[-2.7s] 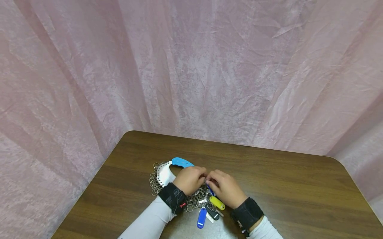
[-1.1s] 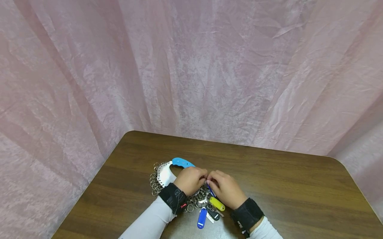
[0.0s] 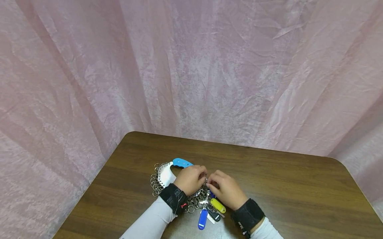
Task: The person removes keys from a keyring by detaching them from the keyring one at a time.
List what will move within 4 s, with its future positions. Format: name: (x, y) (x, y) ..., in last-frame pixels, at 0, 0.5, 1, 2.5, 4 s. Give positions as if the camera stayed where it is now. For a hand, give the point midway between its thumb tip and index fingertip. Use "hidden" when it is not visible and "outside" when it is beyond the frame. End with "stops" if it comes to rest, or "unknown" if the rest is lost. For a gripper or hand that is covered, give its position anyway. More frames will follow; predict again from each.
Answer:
key with blue tag: (212, 193) (213, 193) (213, 191) (213, 189) (223, 177)
right hand: (206, 184) (206, 183) (206, 181) (210, 179) (224, 172)

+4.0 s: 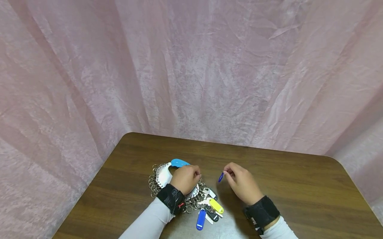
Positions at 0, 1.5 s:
key with blue tag: (221, 177) (282, 189)
right hand: (222, 172) (284, 185)

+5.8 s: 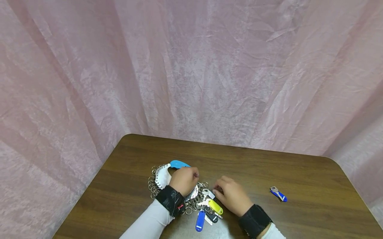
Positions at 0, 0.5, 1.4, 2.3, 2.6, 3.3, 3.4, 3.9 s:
key with black tag: (209, 195) (206, 193) (206, 191) (207, 191) (208, 191) (208, 190) (209, 190) (207, 187)
left hand: (196, 176) (197, 178) (198, 180) (200, 186) (199, 184) (199, 181) stops
right hand: (211, 189) (206, 190) (206, 187) (206, 185) (206, 183) (207, 182) stops

